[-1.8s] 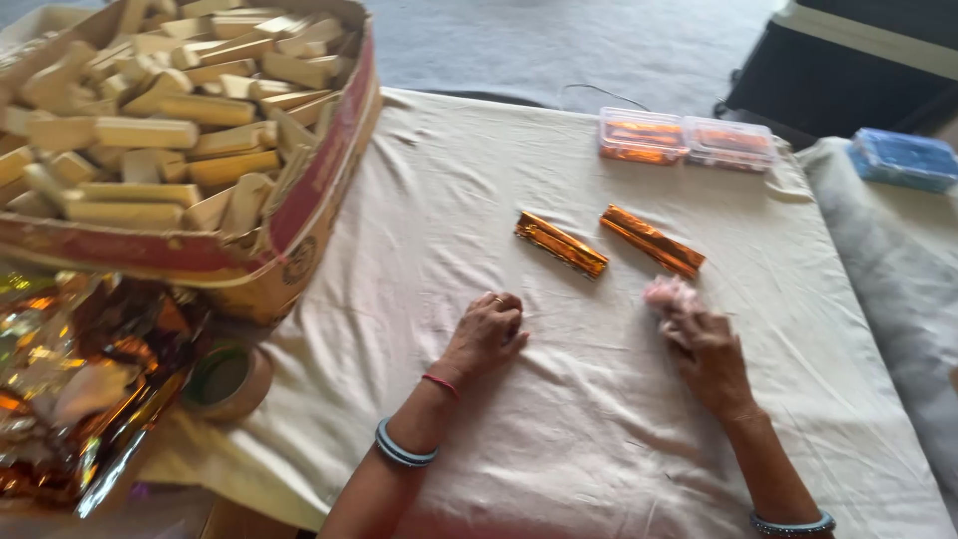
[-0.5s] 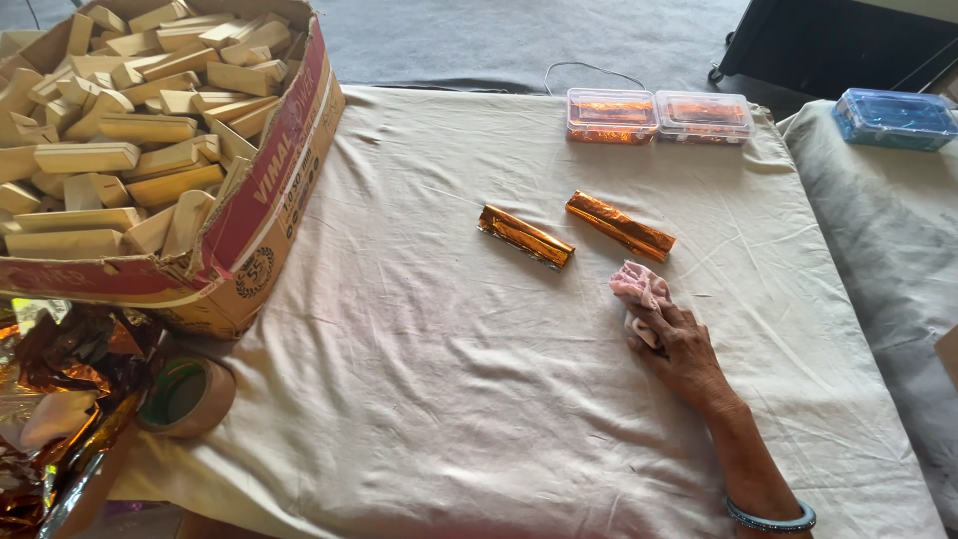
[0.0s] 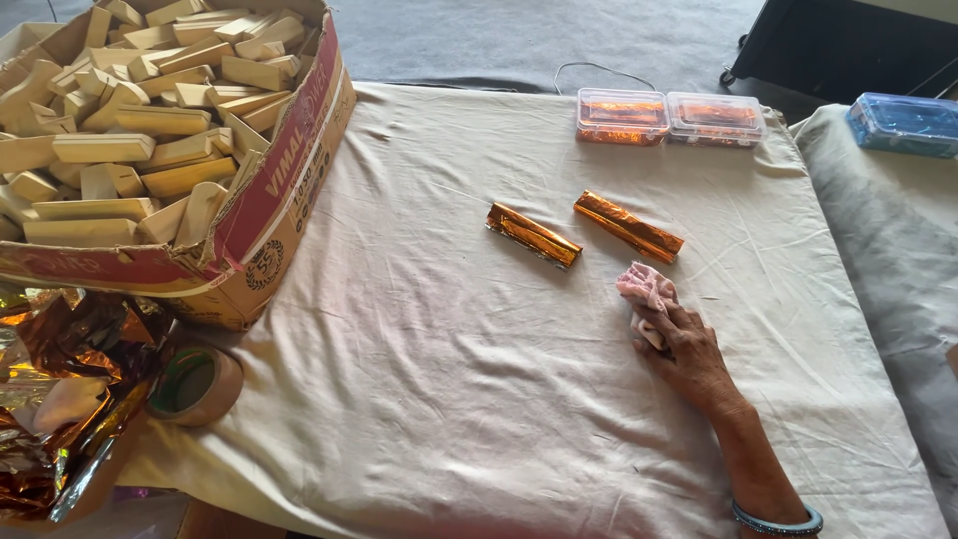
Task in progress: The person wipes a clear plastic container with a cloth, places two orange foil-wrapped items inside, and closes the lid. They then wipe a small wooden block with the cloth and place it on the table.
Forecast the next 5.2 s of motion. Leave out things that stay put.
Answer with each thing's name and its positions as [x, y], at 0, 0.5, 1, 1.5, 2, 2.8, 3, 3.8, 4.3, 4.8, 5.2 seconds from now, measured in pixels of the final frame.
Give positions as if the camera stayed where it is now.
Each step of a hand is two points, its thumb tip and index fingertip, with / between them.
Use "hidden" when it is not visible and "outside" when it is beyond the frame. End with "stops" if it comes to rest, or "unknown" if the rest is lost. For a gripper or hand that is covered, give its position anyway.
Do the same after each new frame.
pink cloth: [647, 293] [640, 291] [666, 292] [633, 285] [485, 289] [502, 282] [489, 323] [617, 289] [571, 275] [562, 266] [608, 272]
clear plastic container with hinged lid: hidden [88, 530] [510, 317] [528, 322] [551, 318] [533, 321] [532, 320] [537, 322] [514, 314] [514, 310] [534, 321]
right hand: [635, 349]/[638, 307] [631, 341]/[634, 299] [643, 326]/[662, 290] [624, 309]/[631, 283] [465, 331]/[478, 281] [493, 310]/[487, 279] [496, 359]/[474, 331] [618, 304]/[618, 289] [555, 321]/[555, 299] [572, 303]/[558, 279] [625, 301]/[611, 281]

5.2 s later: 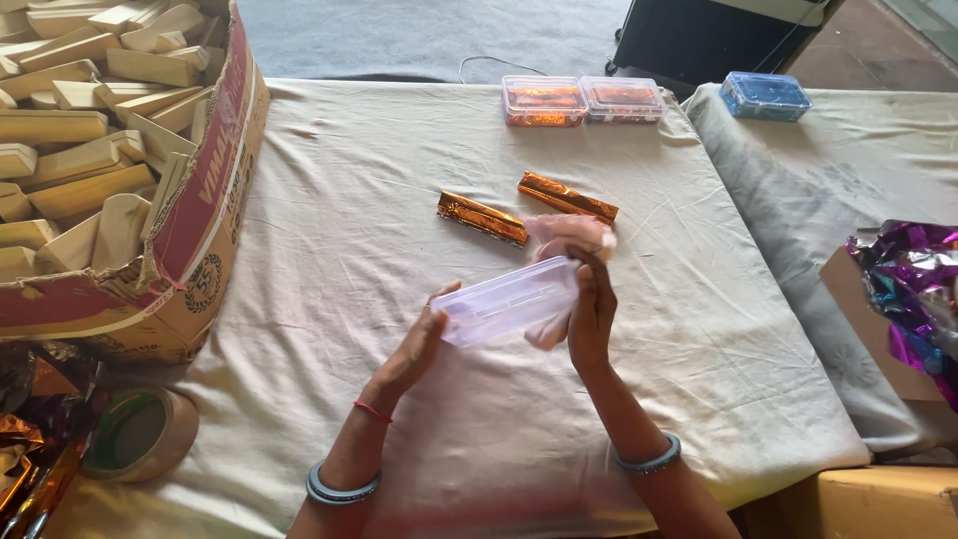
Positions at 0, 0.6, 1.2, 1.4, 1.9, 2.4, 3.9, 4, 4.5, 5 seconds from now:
pink cloth: [567, 246] [525, 255] [469, 269] [505, 273] [460, 280] [478, 286] [578, 259] [570, 250] [470, 269] [464, 301]
clear plastic container with hinged lid: [506, 302] [475, 307] [497, 282] [479, 291] [491, 289] [471, 291] [507, 310] [501, 305] [502, 281] [504, 304]
left hand: [448, 316]/[459, 288] [445, 296]/[444, 298] [452, 305]/[448, 292] [461, 308]/[452, 294] [452, 306]/[446, 299] [443, 300]/[425, 283] [498, 365]/[472, 281] [490, 356]/[454, 272] [491, 355]/[445, 284] [486, 341]/[464, 306]
right hand: [588, 270]/[570, 255] [521, 291]/[520, 257] [470, 317]/[462, 285] [511, 309]/[505, 284] [460, 325]/[464, 288] [490, 321]/[485, 304] [598, 261]/[590, 247] [585, 260]/[586, 244] [470, 305]/[466, 279] [504, 313]/[491, 316]

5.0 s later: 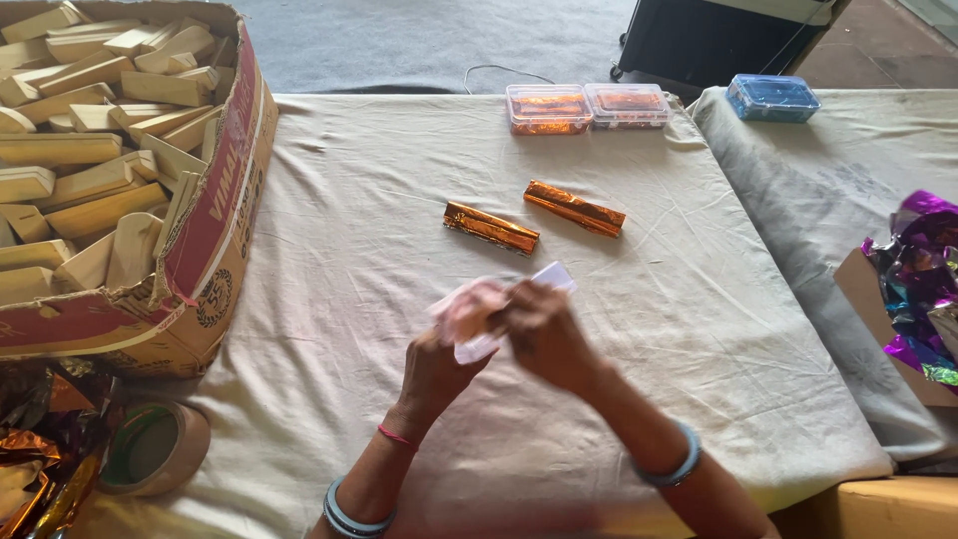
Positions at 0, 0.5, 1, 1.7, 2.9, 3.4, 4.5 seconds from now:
pink cloth: [469, 310] [526, 270] [486, 260] [517, 280] [640, 326] stops
clear plastic container with hinged lid: [509, 311] [471, 316] [465, 319] [475, 314] [496, 309] [487, 332] [514, 306]
left hand: [492, 348]/[469, 314] [450, 311]/[442, 306] [433, 302]/[432, 292] [441, 304]/[435, 297] [497, 349]/[461, 299] [486, 347]/[484, 304] [391, 294]/[405, 260]
right hand: [509, 321]/[496, 324] [538, 296]/[538, 266] [500, 310]/[496, 277] [523, 319]/[524, 290] [528, 281]/[541, 263] [474, 314]/[502, 249] [587, 250]/[574, 253]

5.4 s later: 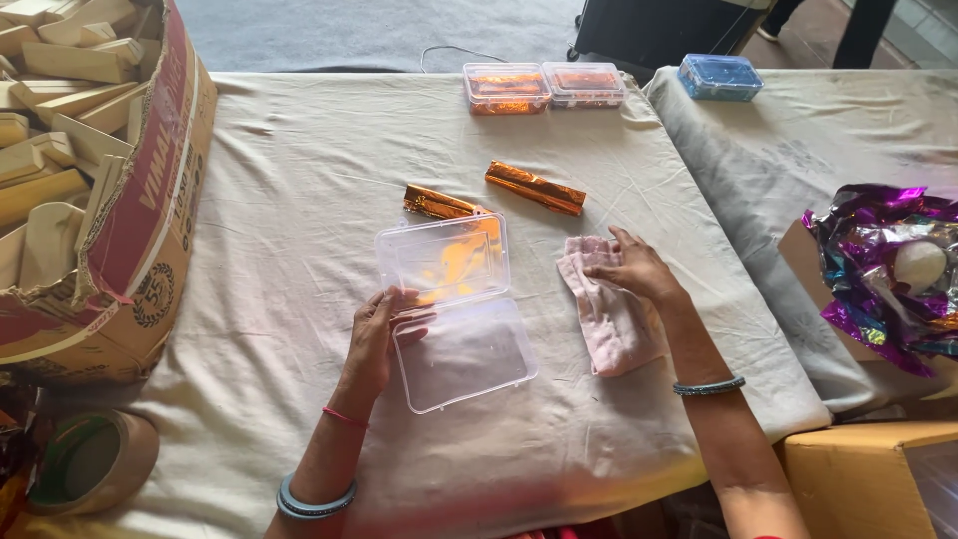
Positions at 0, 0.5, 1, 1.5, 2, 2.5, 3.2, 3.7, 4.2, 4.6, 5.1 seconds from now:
pink cloth: [606, 304] [610, 287] [589, 287] [468, 228] [494, 242] [438, 248] [418, 272] [467, 229] [464, 267] [474, 281] [402, 328]
clear plastic container with hinged lid: [454, 308] [452, 308] [458, 293] [483, 305] [486, 298] [483, 308] [471, 309] [473, 308] [440, 285] [440, 278] [427, 261]
left hand: [393, 289]/[415, 295] [391, 286]/[414, 290] [391, 280]/[417, 278] [438, 288]/[440, 260] [438, 289]/[444, 259] [422, 283]/[441, 262] [417, 285]/[434, 262] [424, 285]/[441, 256] [393, 278]/[407, 246] [407, 277]/[422, 268] [381, 277]/[405, 263]
right hand: [583, 273]/[613, 226] [618, 271]/[627, 237] [598, 310]/[591, 282] [480, 245]/[476, 220] [524, 268]/[507, 242] [465, 276]/[437, 250] [468, 291]/[442, 264] [491, 240]/[474, 237] [497, 284]/[477, 264] [501, 295]/[486, 273] [428, 334]/[404, 327]

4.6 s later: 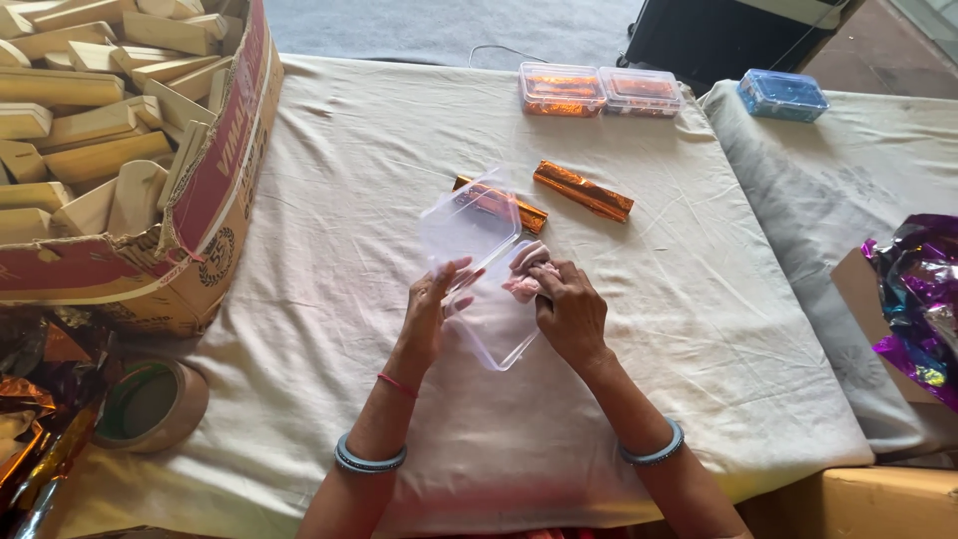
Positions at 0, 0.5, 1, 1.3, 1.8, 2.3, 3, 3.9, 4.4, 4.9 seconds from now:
pink cloth: [527, 273] [454, 311] [486, 274] [486, 292] [457, 338] [498, 297] [498, 297] [456, 345] [499, 274] [483, 331]
clear plastic container with hinged lid: [484, 269] [474, 251] [490, 265] [481, 259] [487, 262] [500, 271] [499, 270] [488, 263] [476, 263] [507, 274]
left hand: [453, 265]/[466, 258] [428, 262]/[451, 251] [457, 275]/[468, 265] [447, 273]/[465, 258] [448, 279]/[468, 270] [470, 287]/[487, 276] [476, 289]/[486, 274] [445, 280]/[469, 266] [445, 275]/[463, 262] [477, 296]/[489, 280]
right hand: [542, 292]/[530, 269] [469, 323]/[446, 314] [494, 278]/[490, 266] [493, 288]/[502, 287] [468, 350]/[452, 339] [499, 303]/[508, 287] [499, 302]/[514, 290] [460, 352]/[450, 341] [506, 277]/[495, 254] [492, 331]/[497, 318]

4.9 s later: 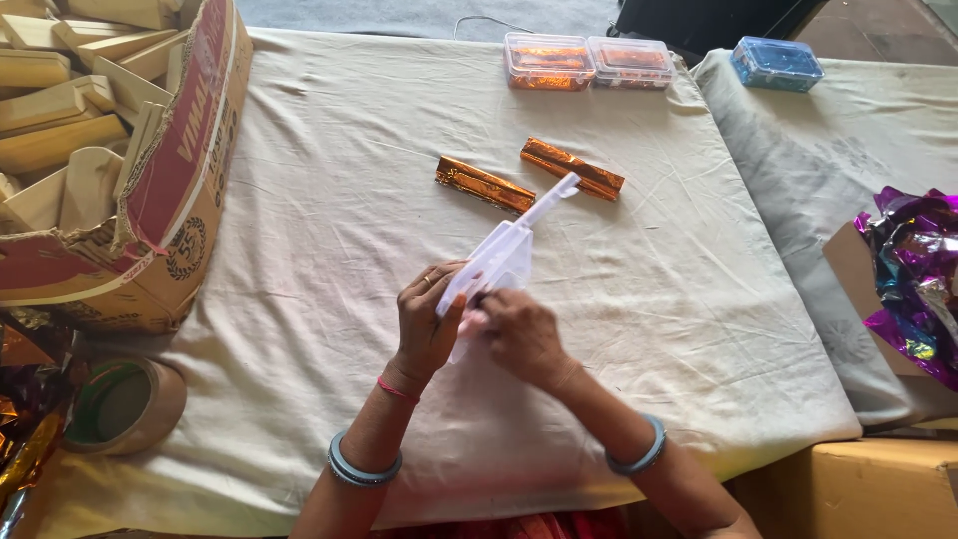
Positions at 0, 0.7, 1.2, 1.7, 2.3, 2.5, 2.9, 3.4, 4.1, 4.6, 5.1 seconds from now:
pink cloth: [473, 320] [477, 265] [415, 322] [480, 276] [451, 354] [445, 361] [596, 271] [504, 349] [560, 268] [458, 292] [556, 264]
clear plastic container with hinged lid: [495, 264] [438, 252] [448, 249] [452, 260] [493, 268] [490, 271] [412, 240] [408, 244] [468, 269] [489, 301] [461, 275]
left hand: [465, 288]/[477, 269] [383, 251]/[423, 243] [382, 252]/[426, 249] [415, 261]/[436, 251] [457, 280]/[467, 263] [456, 276]/[458, 262] [366, 241]/[389, 238] [354, 243]/[380, 241] [414, 249]/[444, 256] [435, 256]/[467, 254] [393, 243]/[425, 237]
right hand: [483, 321]/[488, 307] [492, 269]/[489, 239] [430, 333]/[413, 300] [491, 271]/[484, 245] [465, 342]/[461, 326] [450, 363]/[438, 343] [588, 288]/[583, 264] [507, 352]/[511, 323] [581, 264]/[554, 252] [479, 314]/[455, 294] [560, 298]/[552, 255]

